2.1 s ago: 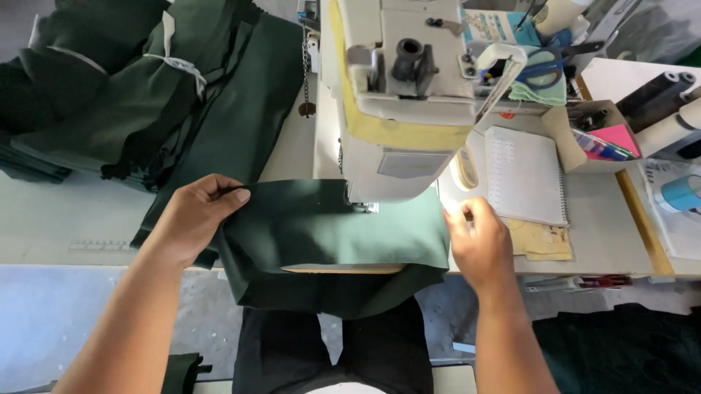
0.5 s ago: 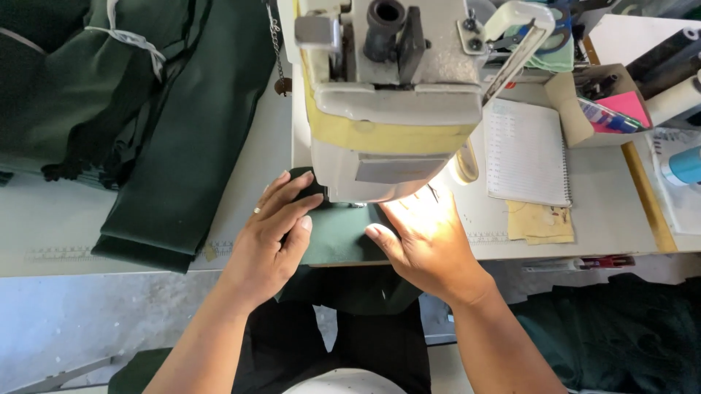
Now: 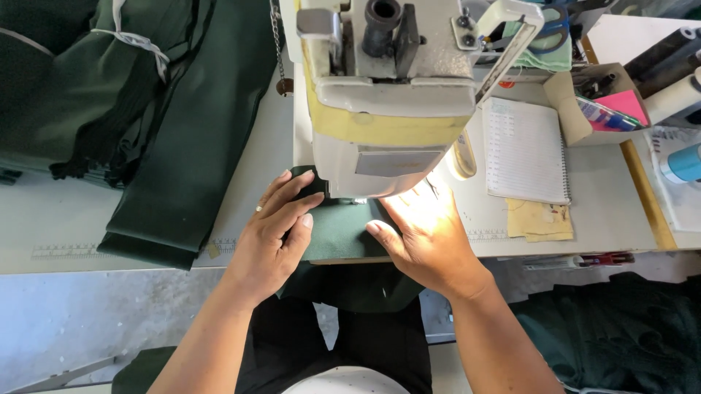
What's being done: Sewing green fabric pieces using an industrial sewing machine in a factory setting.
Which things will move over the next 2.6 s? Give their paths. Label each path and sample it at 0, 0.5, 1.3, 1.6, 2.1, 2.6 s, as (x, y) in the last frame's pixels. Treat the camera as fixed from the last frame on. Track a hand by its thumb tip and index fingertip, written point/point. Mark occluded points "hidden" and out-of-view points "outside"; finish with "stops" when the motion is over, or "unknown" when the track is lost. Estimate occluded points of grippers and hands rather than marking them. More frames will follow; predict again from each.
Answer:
dark green fabric strip: (345, 235) (343, 237) (358, 238) stops
left hand: (308, 215)/(322, 198) (307, 217)/(323, 201) (339, 264)/(346, 247) (338, 266)/(345, 252) stops
right hand: (375, 223)/(376, 194) (374, 224)/(373, 189) (400, 244)/(404, 202) (399, 246)/(404, 205) stops

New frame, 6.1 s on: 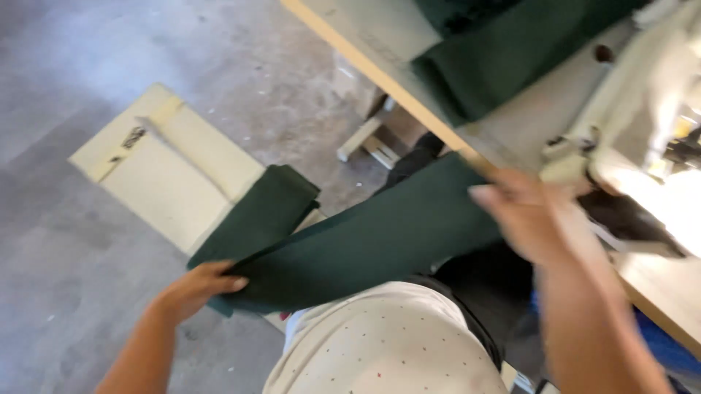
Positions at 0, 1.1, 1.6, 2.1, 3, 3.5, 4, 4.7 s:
dark green fabric strip: (361, 243) hidden hidden (331, 170) stops
dark green fabric strip: (526, 49) (568, 12) (575, 10) (582, 8) (582, 18) (612, 10) (547, 250) (549, 280)
left hand: (245, 280)/(252, 276) (509, 93)/(494, 99) (506, 103)/(500, 94) (508, 88)/(504, 88) (520, 90)/(511, 82) (540, 39)/(533, 49) (590, 198)/(633, 177) (499, 228)/(481, 222)
right hand: (487, 189)/(490, 179) (498, 265)/(495, 259) (500, 259)/(496, 255) (503, 259)/(498, 255) (503, 258)/(498, 255) (498, 255)/(495, 244) (585, 263)/(593, 270) (613, 317)/(613, 326)

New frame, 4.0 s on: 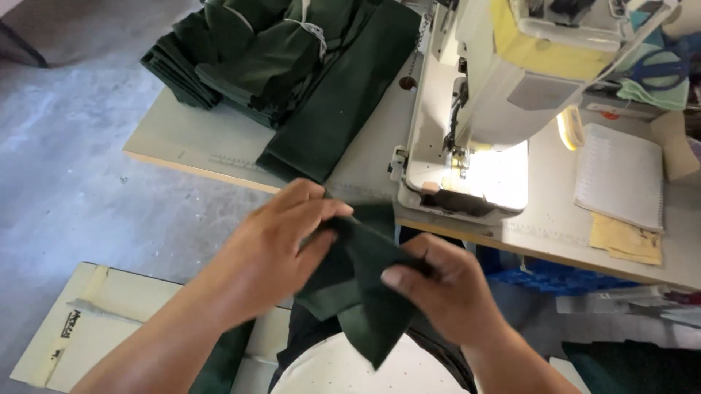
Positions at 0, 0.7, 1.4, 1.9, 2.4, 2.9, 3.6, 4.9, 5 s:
dark green fabric strip: (361, 279) (431, 280) (455, 193) (460, 179) (459, 179) (460, 180) (438, 192) (429, 187) (430, 186)
left hand: (333, 240)/(349, 213) (358, 265)/(343, 267) (391, 134)/(381, 132) (428, 173)/(438, 156) (427, 172)/(440, 155) (426, 174)/(438, 157) (393, 163)/(379, 149) unknown
right hand: (387, 277)/(402, 278) (496, 289)/(500, 296) (541, 167)/(556, 161) (496, 175)/(499, 177) (496, 174)/(497, 172) (497, 174)/(497, 167) (486, 186)/(491, 161) (510, 191)/(503, 170) (510, 190)/(502, 169)

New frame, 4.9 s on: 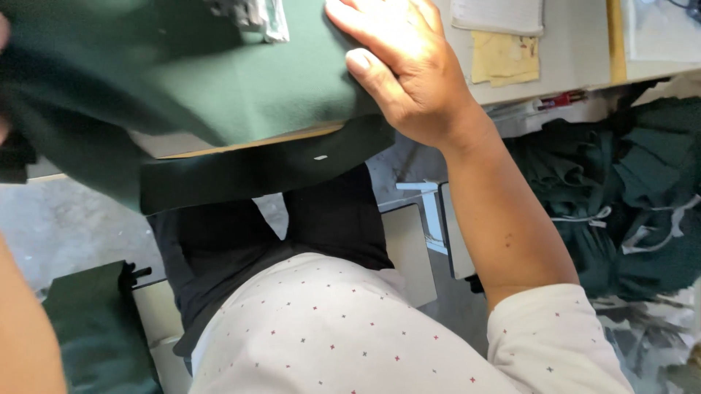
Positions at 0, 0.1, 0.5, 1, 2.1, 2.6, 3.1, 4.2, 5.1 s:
dark green fabric strip: (219, 98) (218, 95) (208, 87) (210, 86) (241, 54) (243, 55) (242, 59) (307, 72) (284, 52)
right hand: (357, 57)/(335, 14) (356, 57)/(333, 12) (360, 51)/(346, 7) outside/(410, 36) (295, 38)/(306, 18) (291, 34)/(298, 9) (318, 46)/outside (535, 107)/(521, 98) (460, 111)/(462, 89)

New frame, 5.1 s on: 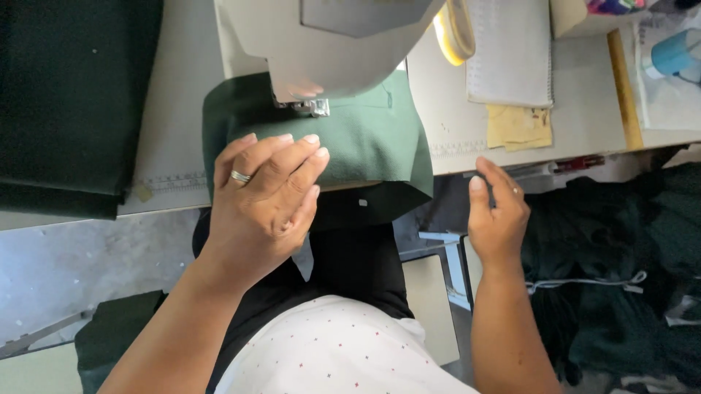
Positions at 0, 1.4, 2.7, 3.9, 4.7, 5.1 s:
dark green fabric strip: (334, 148) (255, 341) (250, 226) (132, 366) stops
dark green fabric strip: (77, 93) (77, 93) (77, 93) outside outside outside
left hand: (309, 174)/(326, 156) (222, 358)/(255, 360) outside (109, 144)/(89, 128) (77, 149)/(74, 156) outside
right hand: (477, 182)/(479, 163) (376, 301)/(366, 264) (292, 86)/(299, 66) (329, 233)/(327, 227) (321, 229)/(320, 226) (259, 306)/(248, 279)

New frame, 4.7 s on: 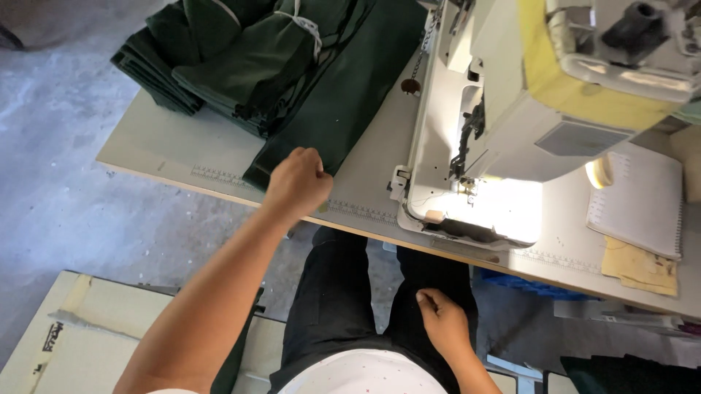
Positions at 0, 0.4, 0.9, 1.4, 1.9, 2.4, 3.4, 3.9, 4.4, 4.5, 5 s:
dark green fabric strip: (345, 96) (344, 101) (362, 319) (441, 330) (438, 250) (435, 237) (447, 231) (450, 226) (434, 226) stops
left hand: (314, 177)/(312, 180) (293, 191)/(317, 192) (326, 285)/(313, 293) (368, 328)/(369, 316) (386, 198)/(372, 197) (401, 158)/(395, 145) (443, 211)/(449, 190) (442, 211)/(449, 189) (399, 184)/(395, 154) (377, 177)/(371, 157) (386, 210)/(376, 205)
right hand: (420, 297)/(417, 294) (387, 321)/(387, 297) (389, 326)/(399, 321) (523, 351)/(532, 352) (572, 238)/(568, 256) (554, 195)/(563, 192) (515, 204)/(520, 208) (516, 203)/(516, 203) (513, 213)/(514, 197) (518, 220)/(521, 197) (525, 237)/(531, 211)

